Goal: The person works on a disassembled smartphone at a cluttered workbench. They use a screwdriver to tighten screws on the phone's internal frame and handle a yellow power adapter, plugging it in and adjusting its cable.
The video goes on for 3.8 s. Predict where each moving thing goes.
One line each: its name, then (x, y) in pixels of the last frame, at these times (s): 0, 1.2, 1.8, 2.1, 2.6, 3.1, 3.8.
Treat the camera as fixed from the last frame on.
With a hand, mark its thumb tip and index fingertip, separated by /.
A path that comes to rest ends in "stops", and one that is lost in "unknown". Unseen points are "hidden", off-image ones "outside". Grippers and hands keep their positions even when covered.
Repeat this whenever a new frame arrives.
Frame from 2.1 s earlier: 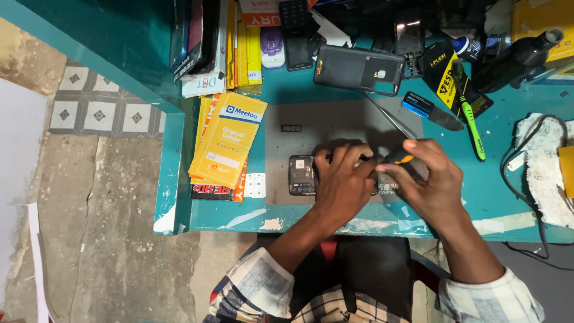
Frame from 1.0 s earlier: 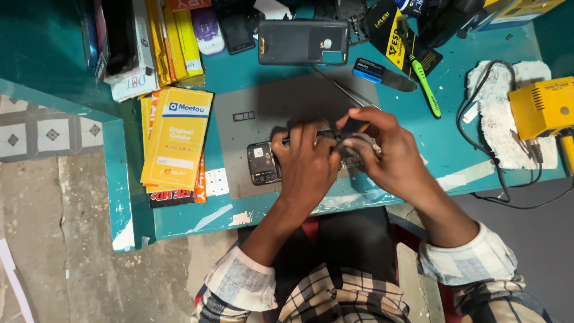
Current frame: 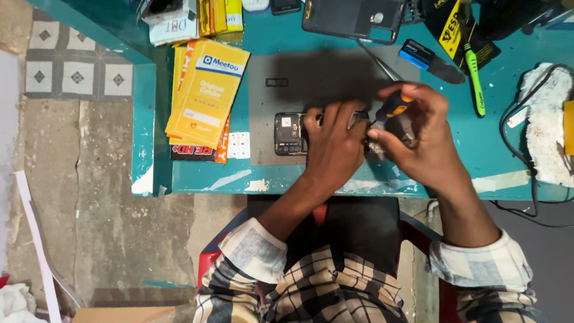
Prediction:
black and orange screwdriver: (392, 106) (422, 91) (442, 77) (438, 80) (437, 81) (445, 79) (453, 75)
left hand: (362, 135)/(364, 122) (366, 131)/(364, 126) (364, 128)/(360, 122) (357, 130)/(356, 125) (362, 130)/(366, 119) (369, 142)/(366, 140) (364, 131)/(361, 131)
right hand: (376, 128)/(407, 90) (394, 112)/(446, 74) (408, 96)/(479, 56) (407, 97)/(478, 49) (415, 102)/(496, 55) (420, 92)/(508, 55) (421, 89)/(506, 58)

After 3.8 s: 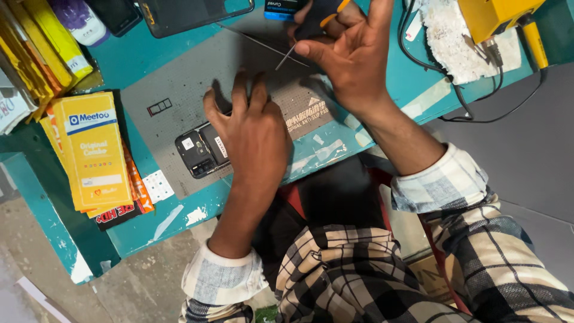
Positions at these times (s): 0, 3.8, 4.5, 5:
black and orange screwdriver: (318, 18) (397, 113) (357, 80) (382, 73)
yellow power adapter: (496, 16) hidden (525, 3) outside
left hand: (272, 112)/(271, 113) (355, 146)/(366, 146) (356, 117)/(357, 113) (396, 107)/(398, 99)

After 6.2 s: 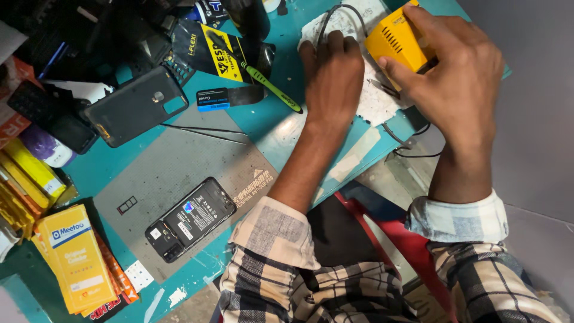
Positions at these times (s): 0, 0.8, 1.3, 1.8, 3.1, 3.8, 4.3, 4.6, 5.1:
yellow power adapter: (400, 40) (406, 42) (421, 38) (420, 42) (414, 37) stops
left hand: (348, 56)/(348, 54) (357, 74)/(359, 62) (353, 90)/(362, 78) (353, 88)/(363, 77) (374, 50)/(376, 37) (370, 39)/(370, 35) (375, 29)/(377, 22) (373, 35)/(376, 18) (364, 58)/(368, 51)
right hand: (391, 64)/(414, 15) (403, 61)/(421, 14) (426, 54)/(438, 28) (425, 57)/(434, 29) (403, 52)/(429, 1) (404, 54)/(430, 4) (405, 52)/(431, 3) (406, 53)/(430, 7) (405, 57)/(426, 8)

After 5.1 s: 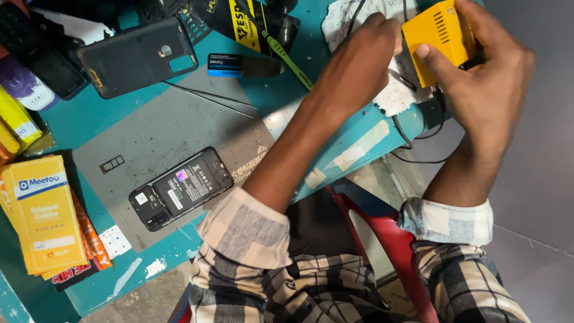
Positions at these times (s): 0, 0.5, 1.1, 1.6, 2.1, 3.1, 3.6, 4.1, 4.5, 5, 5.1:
yellow power adapter: (438, 39) (425, 44) (413, 43) (418, 44) (408, 47) (407, 60) (407, 45) (406, 42) (403, 46) (406, 48) (406, 53)
left hand: (383, 52)/(389, 46) (374, 94)/(383, 90) (364, 102)/(378, 101) (354, 78)/(355, 81) (256, 153)/(266, 159) (220, 235)/(222, 234) (377, 140)/(387, 130) (386, 136)/(396, 126) (385, 130)/(393, 126) (386, 120)/(391, 119) (389, 117)/(392, 118)
right hand: (428, 56)/(460, 10) (411, 64)/(445, 14) (402, 69)/(431, 15) (409, 83)/(437, 45) (417, 81)/(428, 53) (408, 108)/(443, 85) (416, 78)/(430, 39) (414, 68)/(428, 36) (415, 71)/(431, 42) (420, 109)/(413, 89) (416, 108)/(411, 84)

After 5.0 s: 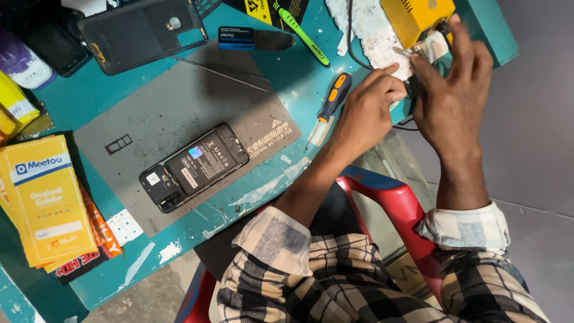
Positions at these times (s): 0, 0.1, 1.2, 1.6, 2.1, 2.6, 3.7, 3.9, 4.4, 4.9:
left hand: (392, 93)/(398, 92) (395, 90)/(399, 90) (325, 145)/(330, 148) (256, 179)/(263, 178) (257, 185)/(266, 180) (224, 190)/(232, 188) (219, 182)/(231, 172) (215, 182)/(224, 164) (208, 126)/(208, 110) (209, 110)/(212, 104)
right hand: (423, 82)/(418, 62) (420, 82)/(415, 58) (418, 71)/(417, 62) (407, 60)/(404, 44) (406, 68)/(392, 59) (385, 79)/(383, 71) (235, 168)/(234, 161) (240, 165)/(238, 161) (269, 133)/(274, 130) (266, 136)/(265, 132)

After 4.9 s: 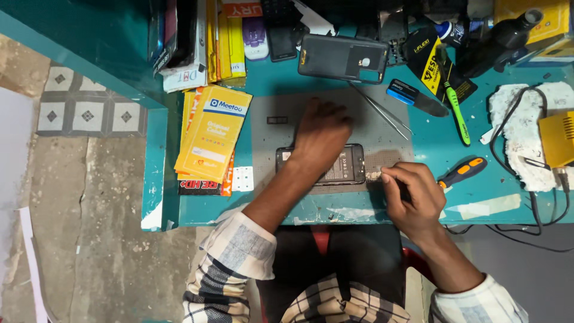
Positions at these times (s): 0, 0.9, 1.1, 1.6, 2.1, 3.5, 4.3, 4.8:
black and orange screwdriver: (460, 172) (460, 172) (460, 172) (460, 172) (472, 202) (396, 216) (395, 159) (406, 148)
left hand: (340, 131)/(344, 128) (352, 194)/(366, 189) (344, 200)/(351, 193) (325, 207)/(328, 201) (332, 214)/(333, 207) (335, 208)/(326, 172) (361, 172)/(360, 143) (342, 168)/(360, 142)
right hand: (385, 172)/(390, 168) (369, 197)/(365, 193) (360, 201)/(357, 197) (465, 169)/(498, 158) (470, 185)/(498, 181) (385, 220)/(448, 218) (386, 166)/(432, 155) (389, 156)/(441, 141)

